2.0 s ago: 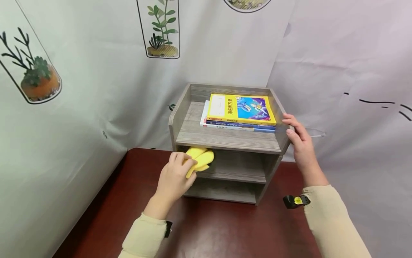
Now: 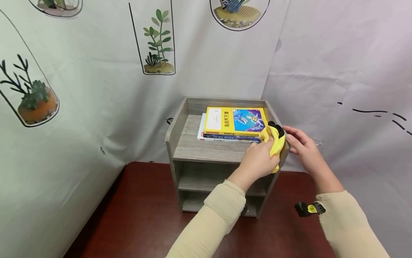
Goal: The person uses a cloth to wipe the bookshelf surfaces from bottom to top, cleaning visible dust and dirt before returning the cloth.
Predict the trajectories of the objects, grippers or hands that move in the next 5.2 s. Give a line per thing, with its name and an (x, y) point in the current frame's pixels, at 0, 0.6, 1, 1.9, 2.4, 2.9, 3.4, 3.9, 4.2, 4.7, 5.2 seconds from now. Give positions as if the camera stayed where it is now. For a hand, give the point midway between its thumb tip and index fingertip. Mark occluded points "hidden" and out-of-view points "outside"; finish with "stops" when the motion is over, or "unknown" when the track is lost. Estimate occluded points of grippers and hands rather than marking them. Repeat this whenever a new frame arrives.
yellow cleaning cloth: (274, 143) (275, 147) (274, 145) (247, 145) (230, 144) (213, 143) (206, 143) (188, 143) (185, 142) (184, 128) (184, 136)
left hand: (276, 147) (276, 155) (274, 156) (255, 159) (236, 155) (215, 152) (207, 151) (189, 150) (185, 149) (187, 136) (191, 146)

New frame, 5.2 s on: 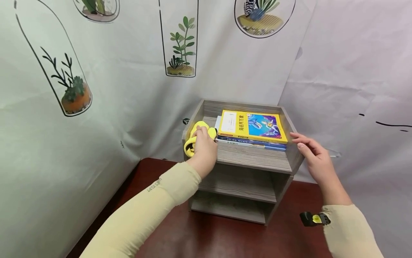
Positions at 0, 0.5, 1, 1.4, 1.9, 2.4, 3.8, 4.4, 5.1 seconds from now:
yellow cleaning cloth: (200, 136) (200, 130) (201, 125) (202, 122) (204, 119) (204, 115) (219, 101) (222, 101) (232, 102)
left hand: (205, 146) (207, 138) (208, 130) (210, 123) (210, 122) (212, 117) (212, 101) (217, 102) (230, 104)

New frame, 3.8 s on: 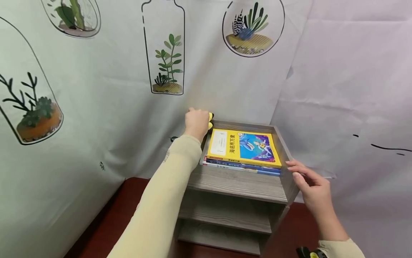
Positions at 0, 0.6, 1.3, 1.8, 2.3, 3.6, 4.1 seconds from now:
yellow cleaning cloth: (209, 120) (211, 120) (223, 121) (229, 124) (237, 126) (260, 131) (269, 132)
left hand: (201, 120) (206, 122) (220, 123) (226, 122) (232, 121) (256, 126) (264, 130)

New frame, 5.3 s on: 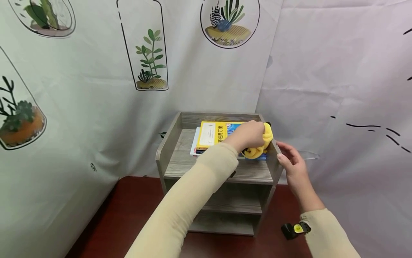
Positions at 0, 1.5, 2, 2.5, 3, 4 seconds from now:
yellow cleaning cloth: (260, 142) (265, 161) (264, 167) (264, 174) (222, 173) (151, 190)
left hand: (259, 141) (266, 163) (267, 166) (264, 176) (218, 173) (146, 195)
right hand: (277, 149) (277, 149) (276, 148) (277, 148) (281, 153) (287, 185)

